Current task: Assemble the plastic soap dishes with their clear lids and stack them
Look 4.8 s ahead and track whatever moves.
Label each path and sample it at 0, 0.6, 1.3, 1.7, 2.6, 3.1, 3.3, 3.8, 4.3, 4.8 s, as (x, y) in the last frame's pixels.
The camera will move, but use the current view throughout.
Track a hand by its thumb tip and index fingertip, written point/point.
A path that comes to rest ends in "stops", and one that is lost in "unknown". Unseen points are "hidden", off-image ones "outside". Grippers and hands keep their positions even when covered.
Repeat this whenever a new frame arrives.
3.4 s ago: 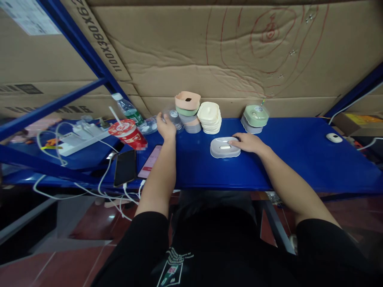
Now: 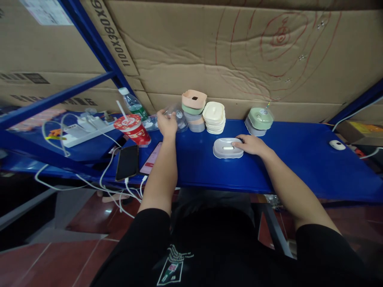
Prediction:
clear plastic lid: (171, 114) (202, 90) (247, 122) (227, 143) (226, 145) (225, 143) (226, 142) stops
clear plastic lid: hidden (201, 93) (228, 120) (196, 136) (201, 141) (191, 138) stops
left hand: (172, 114)/(166, 111) (193, 107)/(183, 98) (227, 137)/(218, 136) (197, 130)/(196, 130) (203, 132)/(195, 136) (218, 154)/(219, 135) (218, 151)/(221, 137) (219, 150)/(221, 135) stops
right hand: (231, 143)/(234, 140) (229, 135)/(235, 115) (233, 137)/(249, 105) (228, 155)/(225, 133) (228, 160)/(222, 135) (227, 157)/(223, 133) (226, 157)/(222, 134) (226, 156)/(223, 133) stops

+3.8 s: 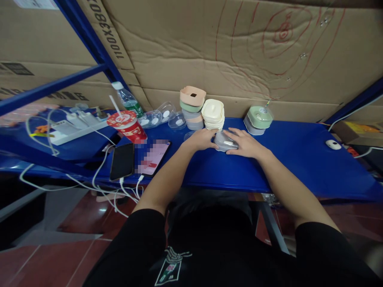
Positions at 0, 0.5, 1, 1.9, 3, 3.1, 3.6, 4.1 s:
gray soap dish: (226, 143) (227, 142) (227, 142) (228, 142) (232, 142) (232, 143) (238, 131) (265, 111)
clear plastic lid: (226, 140) (227, 139) (227, 139) (228, 138) (232, 138) (233, 139) (238, 127) (266, 107)
right hand: (225, 155)/(222, 132) (226, 152)/(222, 132) (224, 152)/(223, 131) (226, 148)/(223, 131) (233, 141)/(227, 132) (234, 138)/(228, 132) (237, 144)/(238, 120) (258, 117)/(273, 103)

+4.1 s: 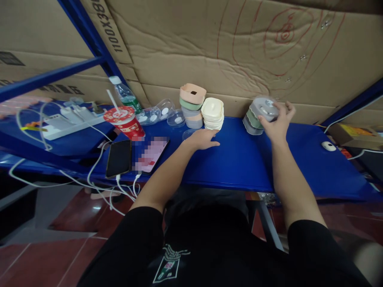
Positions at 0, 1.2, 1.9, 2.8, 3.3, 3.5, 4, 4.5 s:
clear plastic lid: (188, 135) (200, 137) (220, 144) (227, 136) (229, 134) stops
cream soap dish base: (212, 108) (212, 108) (212, 108) (216, 109) (230, 129) (220, 148) (215, 155) (219, 157)
left hand: (218, 144)/(218, 132) (206, 140)/(200, 132) (220, 130)/(218, 125) (207, 120)/(209, 115) (214, 119)/(209, 123) (198, 104)/(190, 93) (198, 105)/(190, 93) (199, 101)/(195, 99)
right hand: (258, 116)/(272, 103) (223, 139)/(221, 135) (224, 151)/(222, 136) (235, 141)/(231, 128) (236, 129)/(235, 134) (225, 147)/(224, 142) stops

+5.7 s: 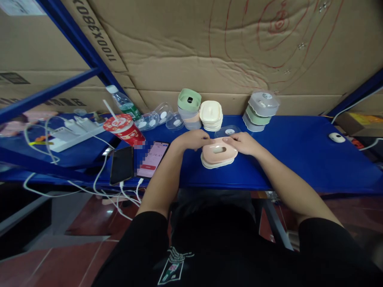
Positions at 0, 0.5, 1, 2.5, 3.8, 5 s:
clear plastic lid: (228, 132) (228, 132) (228, 132) (224, 141) (224, 139) (237, 120)
pink soap dish: (219, 150) (218, 153) (221, 150) (225, 144) (224, 142) (237, 124)
left hand: (216, 144)/(205, 147) (212, 145)/(210, 148) (215, 141)/(214, 140) (219, 156)/(218, 125) (218, 152)/(220, 133) (208, 126)/(210, 119)
right hand: (222, 138)/(231, 147) (228, 146)/(224, 142) (230, 146)/(226, 140) (226, 156)/(220, 134) (225, 154)/(221, 131) (232, 137)/(235, 125)

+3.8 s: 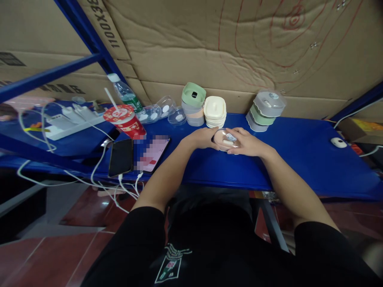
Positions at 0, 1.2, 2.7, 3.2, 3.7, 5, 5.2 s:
clear plastic lid: (227, 138) (241, 119) stops
pink soap dish: (226, 141) (240, 123) (239, 120) stops
cream soap dish base: (215, 107) (215, 108) (221, 149) (221, 149) (222, 154) stops
green soap dish: (194, 95) (194, 95) (194, 87) (193, 87) (223, 90) (221, 147) (222, 146)
left hand: (219, 150)/(223, 131) (210, 124)/(213, 116) (197, 108)/(192, 100) (195, 107)/(190, 99) (212, 118)/(205, 110) (188, 123)/(186, 126) (181, 124)/(179, 119)
right hand: (227, 153)/(223, 129) (234, 136)/(238, 124) (228, 143)/(228, 137) (228, 143)/(228, 137) (235, 128)/(243, 109) (229, 139)/(236, 149) (230, 139)/(238, 148)

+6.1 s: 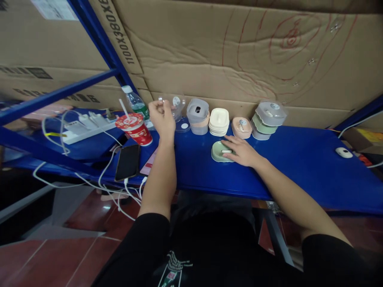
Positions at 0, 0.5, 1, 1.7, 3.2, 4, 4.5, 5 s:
green soap dish: (223, 151) (227, 152) (228, 152) (228, 149) (246, 120) stops
clear plastic lid: (172, 107) (229, 137) (228, 147) (228, 145) (246, 117) stops
cream soap dish base: (219, 118) (219, 118) (219, 118) (219, 118) (219, 118) (217, 118) (226, 118) (221, 148)
left hand: (168, 95)/(166, 98) (220, 122)/(220, 128) (221, 140)/(215, 149) (221, 137)/(216, 142) (227, 141)/(221, 139) (217, 132)/(219, 124) (214, 129)/(218, 124) (212, 136)/(215, 130)
right hand: (221, 154)/(220, 141) (241, 129)/(242, 140) (234, 138)/(240, 144) (235, 136)/(238, 144) (239, 129)/(250, 117) (227, 141)/(227, 132) (232, 136)/(236, 122) (220, 156)/(220, 153)

